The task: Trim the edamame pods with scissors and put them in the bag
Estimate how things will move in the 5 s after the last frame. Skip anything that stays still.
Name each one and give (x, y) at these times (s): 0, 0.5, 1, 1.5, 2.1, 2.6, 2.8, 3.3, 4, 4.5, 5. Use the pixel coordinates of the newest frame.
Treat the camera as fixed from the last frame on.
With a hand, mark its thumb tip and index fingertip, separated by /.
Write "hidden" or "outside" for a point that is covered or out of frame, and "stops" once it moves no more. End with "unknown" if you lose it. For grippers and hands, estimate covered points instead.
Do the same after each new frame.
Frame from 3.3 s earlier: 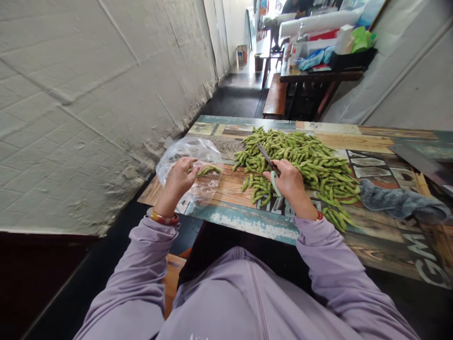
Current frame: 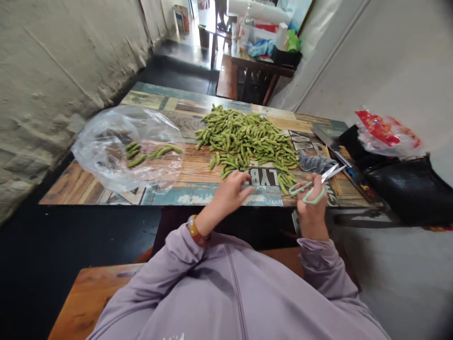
scissors with pale green handles: (319, 183) (276, 145) (256, 133) (251, 135) (245, 140) (246, 138) (243, 141) (236, 147) (237, 146) (239, 147) (241, 144)
handful of green edamame pods: hidden hidden hidden (233, 134) (232, 144) (225, 135) (218, 130) (219, 134) (220, 136) (222, 136) (220, 131)
left hand: (251, 189)/(251, 182) (227, 172)/(225, 166) (220, 163)/(223, 166) (235, 135)/(235, 139) (238, 141)/(237, 151) (231, 134)/(228, 147) (221, 129)/(220, 140) (226, 131)/(225, 143) (225, 133)/(225, 145) (226, 135)/(226, 146) (225, 132)/(226, 140)
right hand: (317, 176)/(314, 178) (272, 140)/(269, 139) (248, 129)/(249, 128) (241, 134)/(242, 130) (237, 146)/(237, 138) (237, 142)/(237, 133) (235, 148)/(236, 135) (231, 157)/(230, 141) (231, 157)/(232, 141) (233, 155)/(232, 142) (234, 150)/(235, 141)

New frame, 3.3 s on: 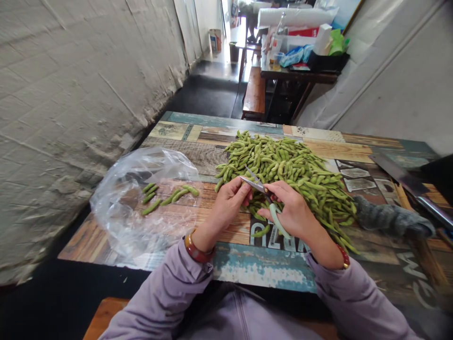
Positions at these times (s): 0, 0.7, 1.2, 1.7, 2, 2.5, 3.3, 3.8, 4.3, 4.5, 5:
left hand: (255, 183)/(253, 195) (254, 184)/(253, 196) (255, 186)/(254, 199) (253, 185)/(255, 191) (252, 184)/(249, 188) (251, 185)/(247, 184) (249, 182)/(244, 179) (247, 179)/(243, 178) (246, 179)/(243, 178) (245, 180)/(241, 179) (253, 191)/(256, 184)
right hand: (260, 210)/(259, 189) (260, 210)/(262, 189) (263, 207)/(262, 191) (265, 200)/(266, 187) (262, 204)/(263, 190) (262, 202)/(263, 188) (263, 203)/(263, 187) (264, 204)/(263, 189) (263, 204)/(262, 193) (265, 200)/(266, 188) (266, 199)/(267, 186)

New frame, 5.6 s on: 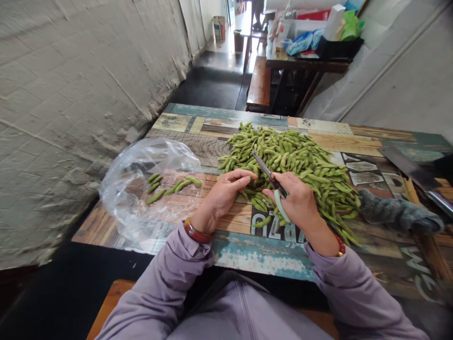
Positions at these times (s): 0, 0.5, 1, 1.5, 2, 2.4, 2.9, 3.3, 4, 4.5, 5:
scissors with pale green handles: (273, 181) (270, 183) (270, 185) (270, 187) (267, 189) (264, 189) (273, 182) (273, 184) (267, 187) (264, 192) (266, 192)
handful of green edamame pods: (245, 179) (240, 170) (242, 177) (243, 177) (240, 176) (233, 172) (228, 172) (225, 173) (237, 177) (237, 185) (238, 184)
left hand: (253, 180)/(256, 179) (243, 169)/(240, 169) (252, 175)/(249, 173) (251, 174)/(249, 173) (249, 171)/(244, 174) (239, 168)/(235, 173) unknown
right hand: (266, 189)/(268, 177) (263, 193)/(265, 177) (263, 195)/(264, 178) (262, 195)/(263, 183) (261, 197)/(261, 185) (260, 196)/(260, 185) (267, 187)/(268, 177) (267, 188)/(267, 179) (262, 198)/(262, 181) (261, 202)/(257, 186) (263, 201)/(260, 189)

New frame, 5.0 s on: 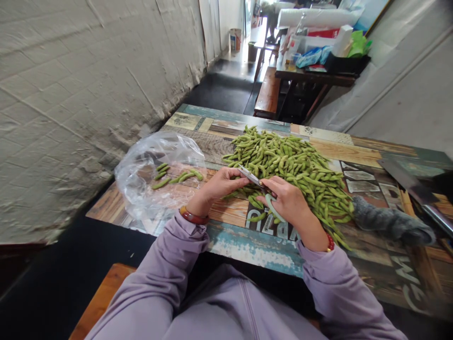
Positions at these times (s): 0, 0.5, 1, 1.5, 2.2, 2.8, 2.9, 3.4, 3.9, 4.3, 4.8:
scissors with pale green handles: (263, 189) (266, 183) (263, 184) (263, 185) (271, 179) (269, 182) (269, 182) (269, 182) (266, 184) (262, 186) (262, 185)
handful of green edamame pods: (237, 178) (230, 170) (233, 174) (234, 174) (225, 175) (231, 169) (229, 170) (236, 175) stops
left hand: (253, 182)/(254, 183) (243, 166)/(235, 168) (248, 170)/(243, 174) (248, 171)/(241, 176) (230, 158)/(228, 165) (235, 171)/(238, 169) (234, 170)/(238, 169) (243, 178)/(243, 176) (247, 171)/(244, 172) (253, 175)/(252, 177) (254, 177)/(253, 180)
right hand: (259, 197)/(258, 186) (262, 189)/(262, 176) (260, 193)/(259, 179) (261, 192)/(259, 182) (266, 183)/(268, 175) (265, 185)/(264, 176) (265, 185)/(265, 176) (265, 185)/(266, 176) (262, 190)/(261, 177) (259, 193)/(258, 179) (260, 193)/(258, 182)

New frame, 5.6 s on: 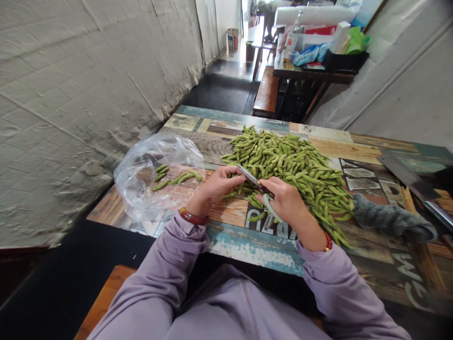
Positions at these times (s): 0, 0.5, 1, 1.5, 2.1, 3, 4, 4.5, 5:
scissors with pale green handles: (260, 189) (263, 183) (264, 183) (267, 183) (266, 183) (266, 182) (266, 182) (266, 183) (261, 185)
handful of green edamame pods: (235, 177) (230, 172) (237, 178) (224, 171) (231, 176) (225, 170) (224, 180) (227, 178) (230, 177)
left hand: (250, 178)/(248, 179) (241, 167)/(235, 166) (247, 173)/(243, 173) (230, 159)/(227, 165) (237, 178)/(239, 178) (233, 166)/(233, 168) (222, 186)/(230, 188) (225, 185)/(229, 186) (242, 180)/(243, 182)
right hand: (258, 195)/(256, 185) (259, 192)/(259, 179) (257, 191)/(260, 179) (260, 187)/(262, 178) (261, 187)/(262, 178) (262, 187)/(262, 177) (262, 186)/(262, 178) (263, 187)/(262, 178) (258, 193)/(257, 180)

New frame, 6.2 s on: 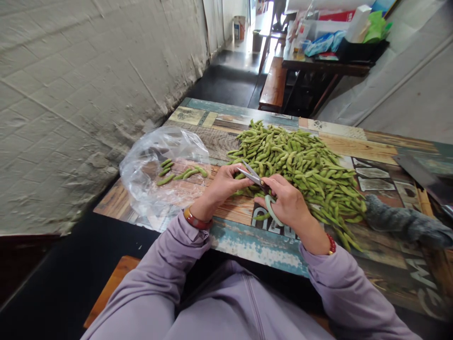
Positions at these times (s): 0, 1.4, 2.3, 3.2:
scissors with pale green handles: (263, 187) (264, 184) (270, 183) (271, 181)
handful of green edamame pods: (239, 176) (239, 179) (229, 166) (244, 184)
left hand: (259, 181)/(253, 182) (251, 168)/(243, 173) (239, 158)/(234, 167) (248, 183)/(249, 185)
right hand: (259, 196)/(258, 184) (260, 194)/(260, 180) (264, 189)/(265, 180) (267, 187)/(267, 178)

